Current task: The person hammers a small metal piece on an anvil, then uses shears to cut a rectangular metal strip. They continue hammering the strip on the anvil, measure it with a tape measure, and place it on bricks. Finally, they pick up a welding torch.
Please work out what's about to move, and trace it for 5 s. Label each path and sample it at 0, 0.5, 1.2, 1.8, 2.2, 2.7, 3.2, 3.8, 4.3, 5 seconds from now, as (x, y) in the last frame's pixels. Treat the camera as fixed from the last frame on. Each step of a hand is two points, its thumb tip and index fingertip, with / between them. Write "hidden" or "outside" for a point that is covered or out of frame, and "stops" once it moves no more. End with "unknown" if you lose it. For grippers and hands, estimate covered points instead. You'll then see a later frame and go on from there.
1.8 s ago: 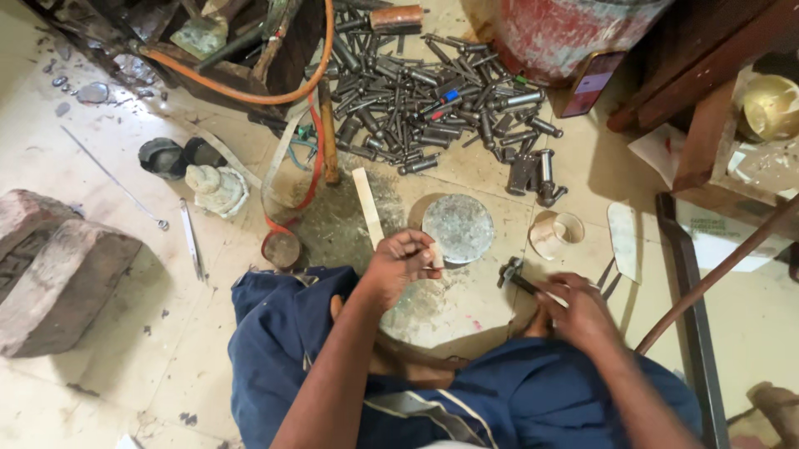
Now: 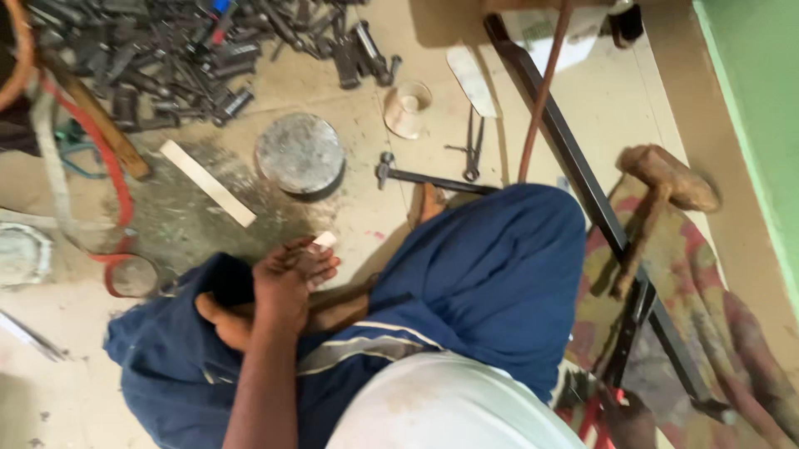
metal shears with red handles: (621, 362) (558, 291) (396, 234) (394, 243) (392, 243) (388, 241) (379, 249) (372, 253) stops
small square metal piece: (325, 239) (327, 222) (265, 165) (238, 150) (240, 161) (261, 174) stops
left hand: (312, 254)/(315, 246) (313, 231)/(319, 237) (253, 175)/(257, 186) (224, 165)/(227, 178) (225, 168)/(222, 183) (252, 180)/(244, 190) (255, 184)/(251, 194) (254, 185)/(250, 193) (253, 187)/(248, 196) (248, 178)/(247, 189)
right hand: (588, 396)/(612, 393) (539, 349)/(554, 342) (420, 290)/(434, 281) (430, 297)/(417, 271) (427, 297)/(418, 284) (427, 297)/(414, 273) (414, 303)/(396, 275) (404, 303)/(398, 309) (401, 309)/(400, 315) (406, 305)/(392, 291)

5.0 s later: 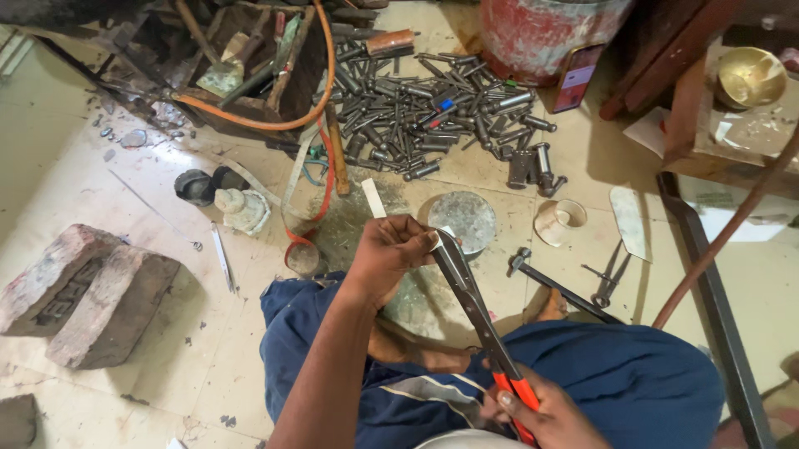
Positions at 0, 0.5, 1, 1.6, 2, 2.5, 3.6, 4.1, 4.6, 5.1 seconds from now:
metal shears with red handles: (488, 334) (508, 335) (505, 338) (495, 333) (487, 336) (512, 340) (428, 397) stops
small square metal piece: (441, 237) (460, 236) (465, 236) (460, 237) (455, 237) (435, 200) (467, 288) (477, 331) (495, 310) (507, 276)
left hand: (434, 234)/(430, 241) (454, 235)/(445, 243) (457, 237)/(450, 244) (454, 239)/(445, 244) (444, 239)/(437, 246) (424, 202)/(421, 212) (451, 287)/(455, 283) (465, 335)/(469, 312) (399, 244)/(399, 241) (394, 229)/(402, 228)
right hand: (499, 394)/(489, 376) (523, 397)/(519, 383) (519, 405)/(507, 365) (503, 394)/(496, 404) (494, 396)/(493, 404) (531, 401)/(532, 406) (505, 364)/(503, 351) (489, 343)/(479, 322) (506, 319)/(496, 292) (509, 279)/(508, 271)

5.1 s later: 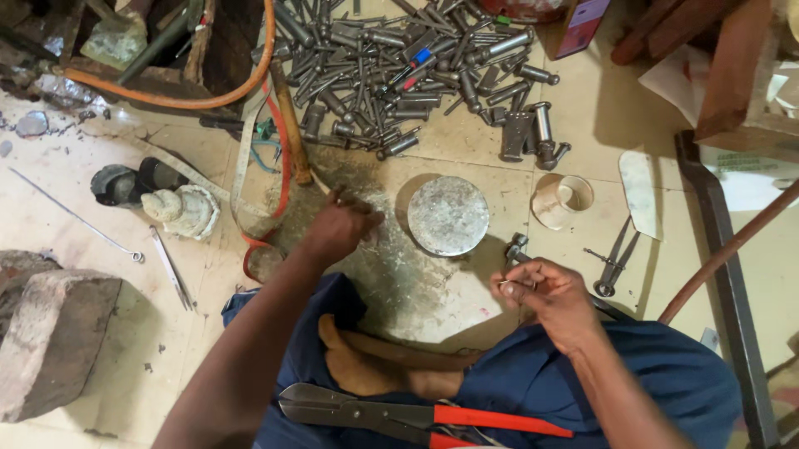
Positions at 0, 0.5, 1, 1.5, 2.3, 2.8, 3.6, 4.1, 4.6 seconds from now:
small square metal piece: (504, 283) (483, 236) (481, 224) (475, 232) stops
long rectangular metal strip: (340, 202) (394, 240) (415, 226) (412, 246) (409, 249) (406, 250) (427, 249) stops
left hand: (368, 225)/(378, 222) (443, 227)/(447, 222) (454, 236)/(454, 216) (464, 249)/(457, 221) (464, 248)/(456, 220) (463, 246)/(456, 221) stops
right hand: (506, 286)/(506, 277) (491, 237)/(494, 217) (485, 229)/(487, 211) (481, 233)/(481, 221) (481, 241)/(483, 226) stops

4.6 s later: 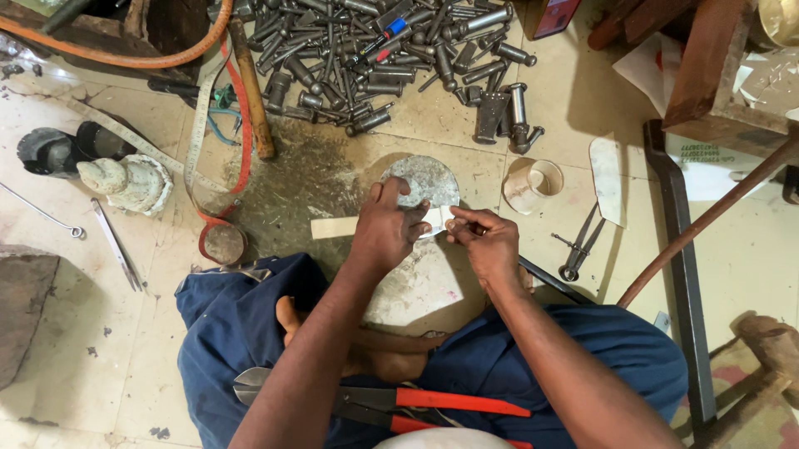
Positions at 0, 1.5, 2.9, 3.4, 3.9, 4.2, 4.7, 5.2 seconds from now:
small black-handled hammer: (542, 276) (482, 220) (481, 229) (479, 232) (472, 218) (497, 217) (477, 227) (483, 210)
left hand: (430, 227)/(426, 207) (423, 219)/(426, 209) (429, 223)/(428, 225) (430, 237)/(431, 222) (426, 247)/(435, 218) (426, 241)/(432, 223) (422, 229)/(423, 217) (422, 237)/(428, 220)
right hand: (447, 225)/(450, 210) (449, 225)/(458, 212) (447, 231)/(452, 206) (445, 230)/(452, 210) (449, 228)/(458, 203) (497, 221)/(496, 192) (486, 236)/(469, 206) (463, 223)/(476, 201)

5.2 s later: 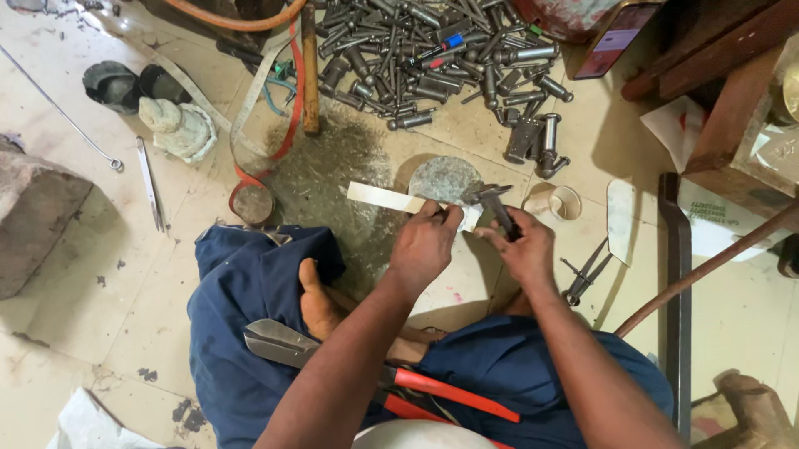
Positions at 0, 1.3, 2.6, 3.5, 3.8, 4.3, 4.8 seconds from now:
small black-handled hammer: (504, 220) (508, 218) (508, 231) (497, 233) (493, 217) (492, 210) (527, 230)
small square metal piece: (471, 217) (471, 217) (474, 216) (211, 155) outside outside outside
long rectangular metal strip: (406, 203) (406, 203) (425, 206) (171, 192) outside outside outside
left hand: (443, 233)/(452, 218) (443, 240)/(450, 221) (393, 191)/(405, 182) (144, 237)/(129, 203) outside outside outside
right hand: (482, 229)/(498, 211) (491, 229)/(504, 199) (520, 247)/(509, 217) (406, 253)/(394, 217) (341, 229)/(301, 243) (360, 228)/(320, 248) (357, 229)/(320, 245)

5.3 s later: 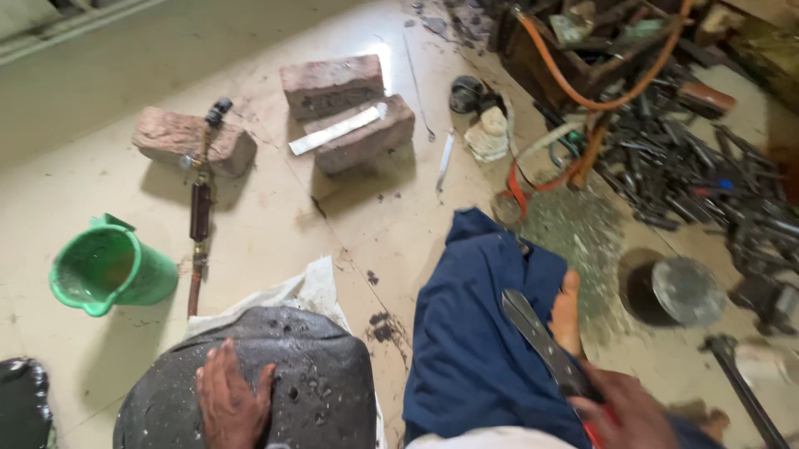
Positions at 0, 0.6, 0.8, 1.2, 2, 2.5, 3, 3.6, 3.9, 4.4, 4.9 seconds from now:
metal shears with red handles: (564, 372) (516, 422) (468, 426) (421, 367) (521, 320) (685, 319) hidden hidden hidden hidden hidden
left hand: (269, 367)/(222, 338) (298, 373)/(258, 330) (286, 364)/(253, 328) (259, 353)/(221, 331) (286, 341)/(252, 329) unknown
right hand: (579, 391)/(590, 348) outside/(521, 388) outside/(461, 394) (426, 397)/(386, 354) (557, 317)/(537, 319) unknown

